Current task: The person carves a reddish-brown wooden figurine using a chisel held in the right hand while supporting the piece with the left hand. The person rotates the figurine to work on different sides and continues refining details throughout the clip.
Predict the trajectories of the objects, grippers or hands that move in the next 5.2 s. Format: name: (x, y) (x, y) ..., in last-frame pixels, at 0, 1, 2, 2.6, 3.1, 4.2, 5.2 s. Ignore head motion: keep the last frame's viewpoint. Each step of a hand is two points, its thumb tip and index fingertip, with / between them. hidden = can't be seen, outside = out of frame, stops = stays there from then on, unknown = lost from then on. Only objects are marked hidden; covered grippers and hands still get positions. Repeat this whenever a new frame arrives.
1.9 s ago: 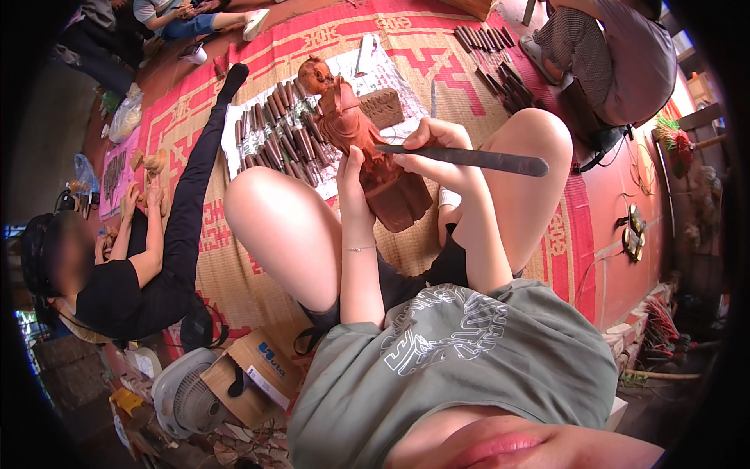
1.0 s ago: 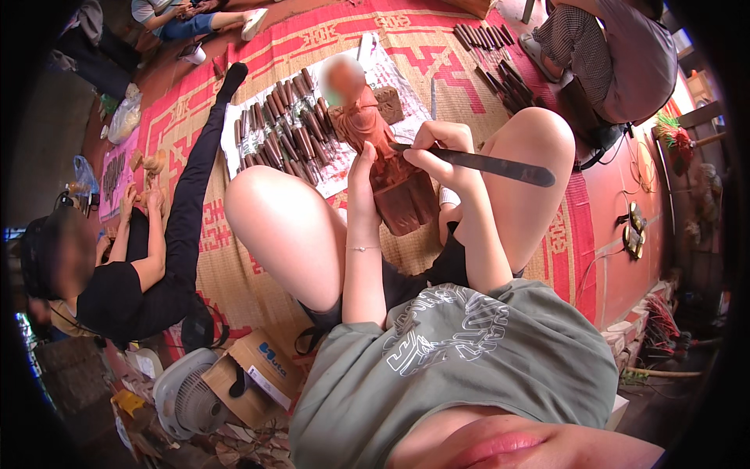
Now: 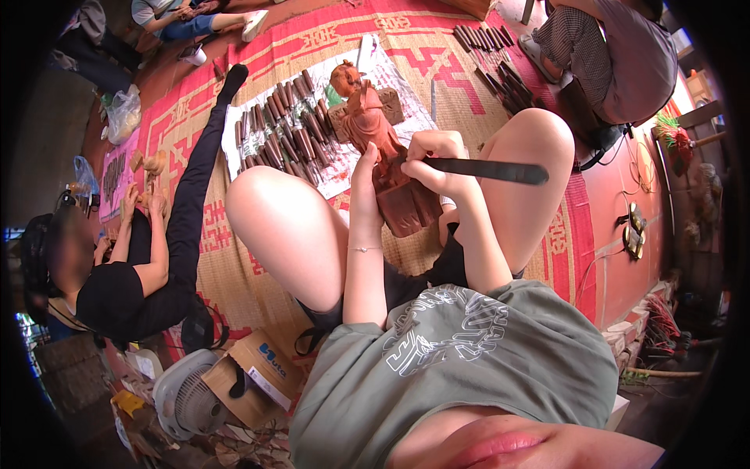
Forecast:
reddish-brown wooden figurine: (382, 144) (380, 143) (380, 139) (365, 147) (354, 143) stops
long flat dark metal chisel: (475, 168) (462, 178) (468, 171) (454, 173) (449, 169) (456, 161) (462, 155)
left hand: (365, 144)/(391, 144) (367, 143)/(390, 145) (369, 146)/(383, 140) (350, 150)/(367, 144) (350, 152)/(356, 140) (341, 152)/(352, 140) (343, 152)/(351, 139)

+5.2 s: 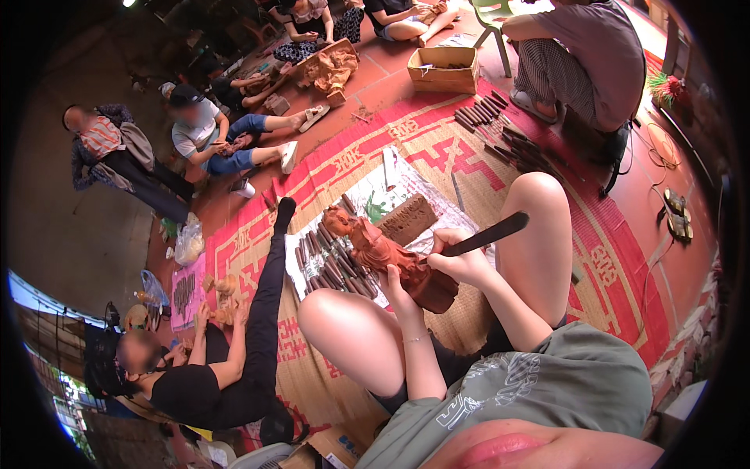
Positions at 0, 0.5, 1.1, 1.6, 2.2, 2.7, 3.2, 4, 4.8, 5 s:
reddish-brown wooden figurine: (390, 258) (397, 256) (396, 255) (394, 254) (397, 258) (401, 258) (404, 262) (411, 256) stops
long flat dark metal chisel: (476, 242) (475, 241) (480, 243) (479, 243) (490, 247) (485, 254) (490, 259) (482, 258) (480, 265) (484, 266)
left hand: (384, 265)/(390, 253) (394, 264)/(394, 252) (395, 265)/(390, 251) (395, 263)/(394, 249) (401, 263)/(400, 250) (408, 265)/(405, 250) (397, 267)/(413, 251) (418, 266)/(421, 247) stops

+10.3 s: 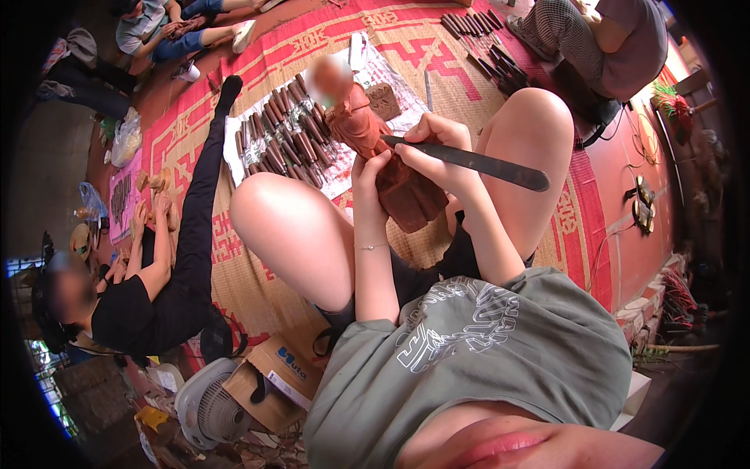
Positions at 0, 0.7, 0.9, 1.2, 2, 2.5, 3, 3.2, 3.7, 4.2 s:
long flat dark metal chisel: (468, 159) (464, 168) (461, 173) (474, 162) (484, 159) (477, 158) (481, 159) (478, 155) (490, 153) (494, 152)
left hand: (378, 149)/(385, 140) (374, 151)/(371, 135) (374, 152)/(374, 137) (380, 151)/(377, 136) (387, 153)/(376, 136) (377, 155)/(368, 133) (378, 156)/(371, 135) stops
right hand: (402, 148)/(413, 144) (399, 150)/(411, 150) (396, 151)/(410, 151) (409, 153)/(420, 150) (418, 155)/(428, 153) (410, 151)/(421, 155) (412, 153)/(430, 157) (411, 148)/(421, 150) (424, 153)/(432, 150) (425, 144)/(434, 141)

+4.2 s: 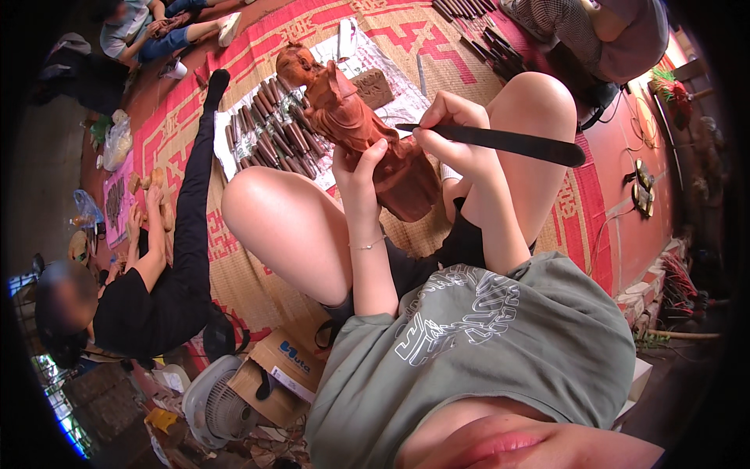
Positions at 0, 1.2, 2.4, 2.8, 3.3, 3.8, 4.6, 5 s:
long flat dark metal chisel: (492, 138) (463, 157) (469, 143) (477, 139) (469, 139) (467, 141) (475, 152) (467, 155)
left hand: (378, 141)/(367, 125) (343, 137)/(368, 122) (349, 140)/(373, 123) (349, 143)/(373, 127) (349, 144)/(374, 128) (352, 143)/(378, 130) (363, 142)/(372, 127) (353, 143)/(369, 131)
right hand: (420, 132)/(429, 128) (401, 140)/(409, 134) (410, 134)/(416, 135) (411, 133)/(418, 135) (410, 137)/(419, 137) (413, 138)/(419, 138) (420, 141)/(423, 139) (416, 144)/(420, 142)

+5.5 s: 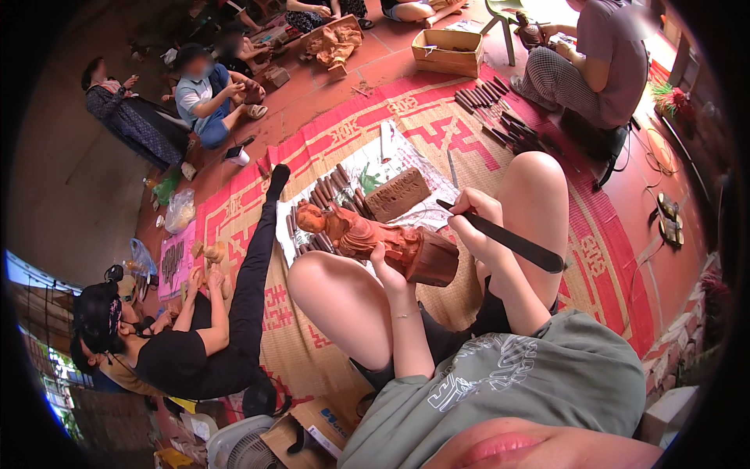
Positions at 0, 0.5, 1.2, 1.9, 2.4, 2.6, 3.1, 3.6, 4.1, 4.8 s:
reddish-brown wooden figurine: (376, 242) (375, 270) (351, 202) (353, 182) (353, 183) (355, 182) (347, 183) (353, 182) (357, 178) (353, 173)
long flat dark metal chisel: (502, 236) (541, 266) (505, 182) (441, 153) (433, 170) (436, 164) (435, 164) (434, 159) (436, 154) (433, 146)
left hand: (373, 242)/(382, 223) (363, 276)/(374, 245) (345, 198)/(362, 184) (346, 175)/(367, 168) (348, 177)/(365, 170) (351, 178)/(367, 168) (344, 181)/(358, 164) (355, 177)/(369, 169) (370, 180)/(368, 169) (370, 172)/(369, 166)
right hand: (455, 217)/(461, 214) (484, 246)/(492, 244) (436, 183)/(451, 172) (391, 157)/(402, 152) (384, 164)/(391, 159) (383, 164)/(392, 161) (379, 167)/(388, 166) (383, 173)/(388, 169) (388, 166)/(394, 167) (391, 161)/(396, 160)

